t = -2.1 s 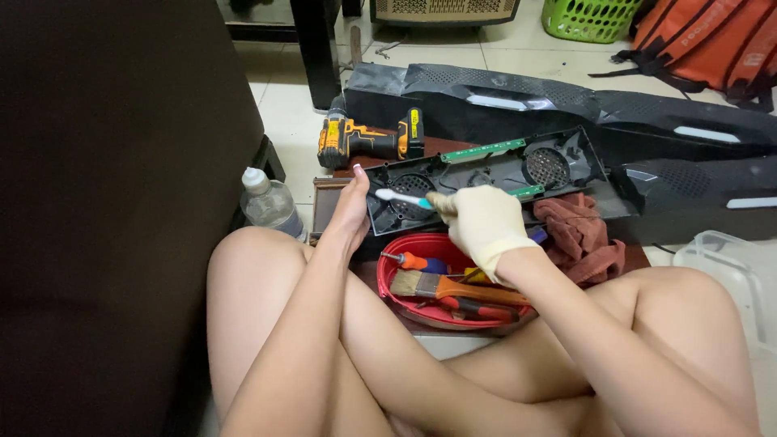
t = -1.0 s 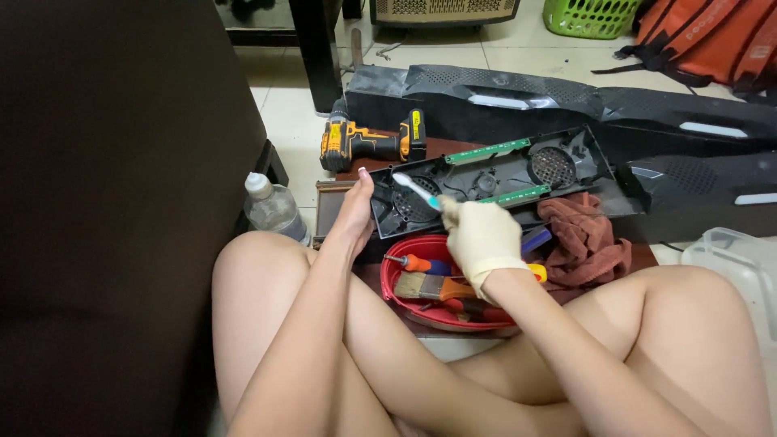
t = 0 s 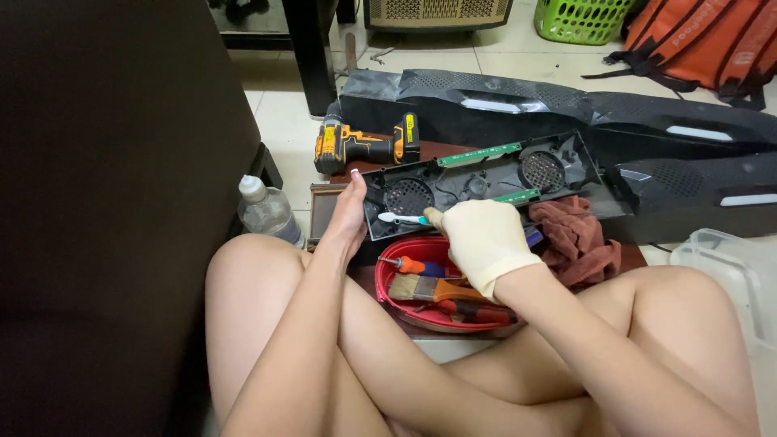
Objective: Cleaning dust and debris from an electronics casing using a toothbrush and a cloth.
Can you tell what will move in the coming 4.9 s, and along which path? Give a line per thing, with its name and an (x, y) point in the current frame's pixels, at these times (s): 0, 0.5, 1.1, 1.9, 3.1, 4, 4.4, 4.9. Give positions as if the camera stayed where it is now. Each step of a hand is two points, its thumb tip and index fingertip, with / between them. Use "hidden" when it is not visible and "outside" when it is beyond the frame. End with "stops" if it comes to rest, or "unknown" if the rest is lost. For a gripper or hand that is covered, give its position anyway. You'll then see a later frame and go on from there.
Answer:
white and teal toothbrush: (421, 220) (426, 219) (442, 231) (444, 228) (413, 204) (420, 204) (419, 195) (419, 205)
right hand: (453, 242)/(450, 233) (459, 240)/(456, 234) (475, 244)/(454, 239) (472, 235)/(454, 228) (437, 205)/(421, 200) (442, 202)/(432, 200) (442, 195)/(431, 191) (445, 203)/(430, 201)

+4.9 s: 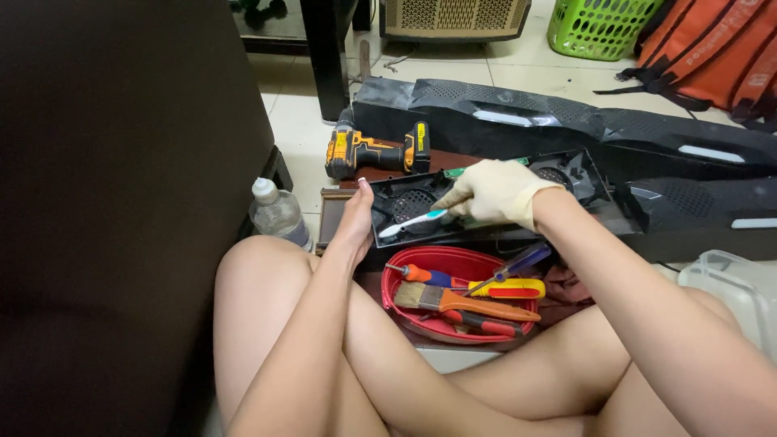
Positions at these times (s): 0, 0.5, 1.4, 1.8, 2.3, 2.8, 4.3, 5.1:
white and teal toothbrush: (431, 215) (429, 214) (445, 215) (429, 244) (418, 243) (415, 243) (411, 252) (422, 253)
right hand: (457, 214)/(442, 212) (450, 213)/(437, 210) (473, 225)/(458, 211) (460, 260)/(453, 264) (447, 265)/(429, 242) (447, 263)/(428, 254) (437, 273)/(419, 254) (446, 270)/(432, 260)

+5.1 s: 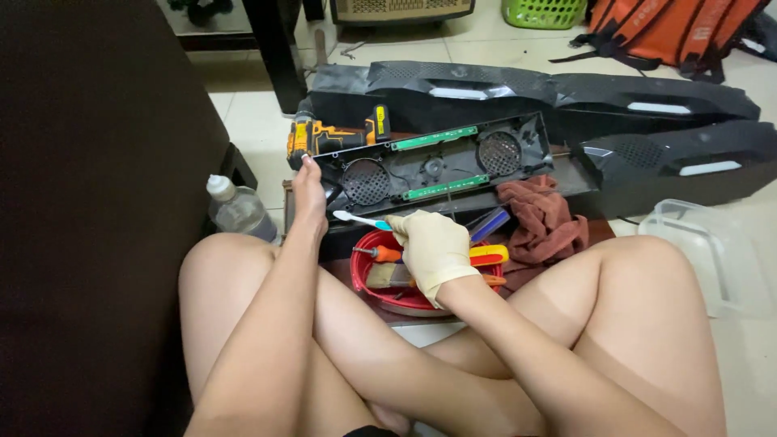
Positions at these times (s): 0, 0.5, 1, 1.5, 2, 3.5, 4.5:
white and teal toothbrush: (379, 223) (377, 224) (372, 215) (363, 194) (366, 197) (376, 201) (404, 178)
black casing panel with round grilles and green circuit strips: (432, 168) (431, 164) (422, 155) (386, 130) stops
left hand: (306, 158)/(315, 154) (304, 156)/(312, 152) (296, 158)/(306, 156) (290, 159)/(303, 168) (282, 158)/(293, 161) stops
right hand: (403, 237)/(390, 229) (397, 239)/(383, 225) (395, 226)/(382, 213) (381, 202)/(372, 192) (388, 205)/(376, 195) (396, 210)/(390, 202) (425, 183)/(420, 178)

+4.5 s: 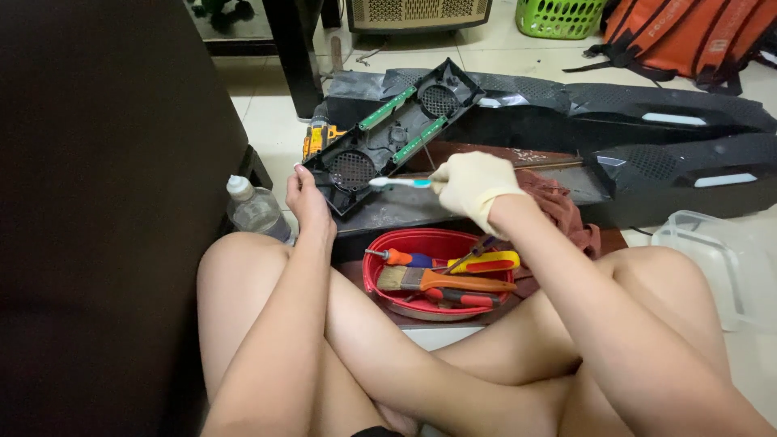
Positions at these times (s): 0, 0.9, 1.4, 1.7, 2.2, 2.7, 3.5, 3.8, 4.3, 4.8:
white and teal toothbrush: (419, 183) (395, 190) (393, 190) (386, 163) (369, 174) (373, 174) (370, 157) (361, 171) (346, 167) (359, 158)
right hand: (440, 189)/(435, 184) (408, 192)/(410, 192) (405, 189)/(408, 192) (403, 168)/(401, 167) (386, 178)/(383, 176) (397, 180)/(388, 178) (375, 169)/(387, 175) (365, 181)/(377, 184) (350, 197)/(355, 197) (356, 186)/(358, 189)

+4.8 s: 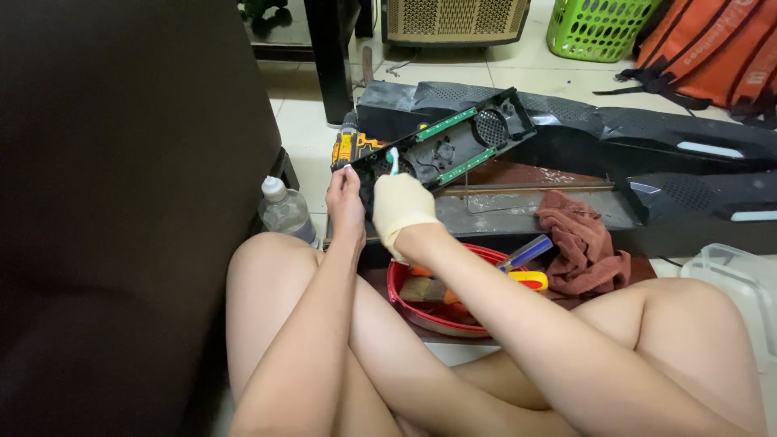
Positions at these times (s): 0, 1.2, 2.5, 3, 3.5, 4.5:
white and teal toothbrush: (395, 169) (386, 213) (424, 184) (416, 192) (417, 199) (395, 179)
right hand: (389, 196)/(390, 199) (403, 235)/(405, 238) (445, 201)/(441, 196) (447, 217)/(427, 188) (418, 212)/(420, 222) (385, 199)/(389, 206)

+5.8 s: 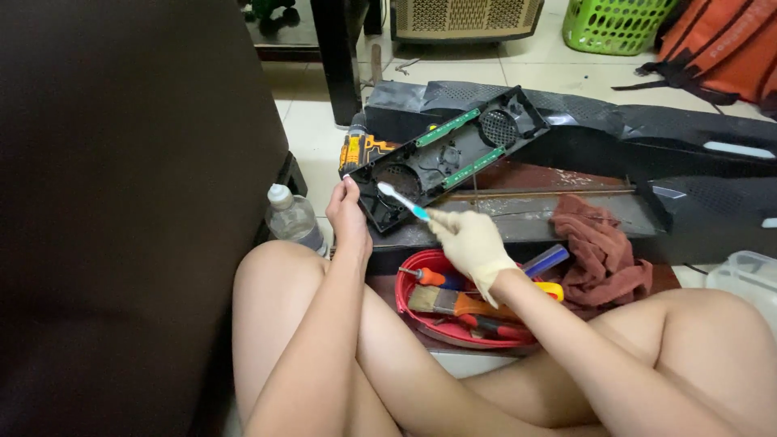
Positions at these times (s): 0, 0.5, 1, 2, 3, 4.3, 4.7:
white and teal toothbrush: (418, 211) (435, 206) (440, 212) (444, 218) (431, 195) (448, 200) (418, 216)
right hand: (434, 232)/(430, 217) (447, 227)/(445, 212) (457, 235)/(450, 218) (462, 236)/(459, 223) (442, 209)/(441, 198) (455, 215)/(457, 217) (428, 229)/(429, 233)

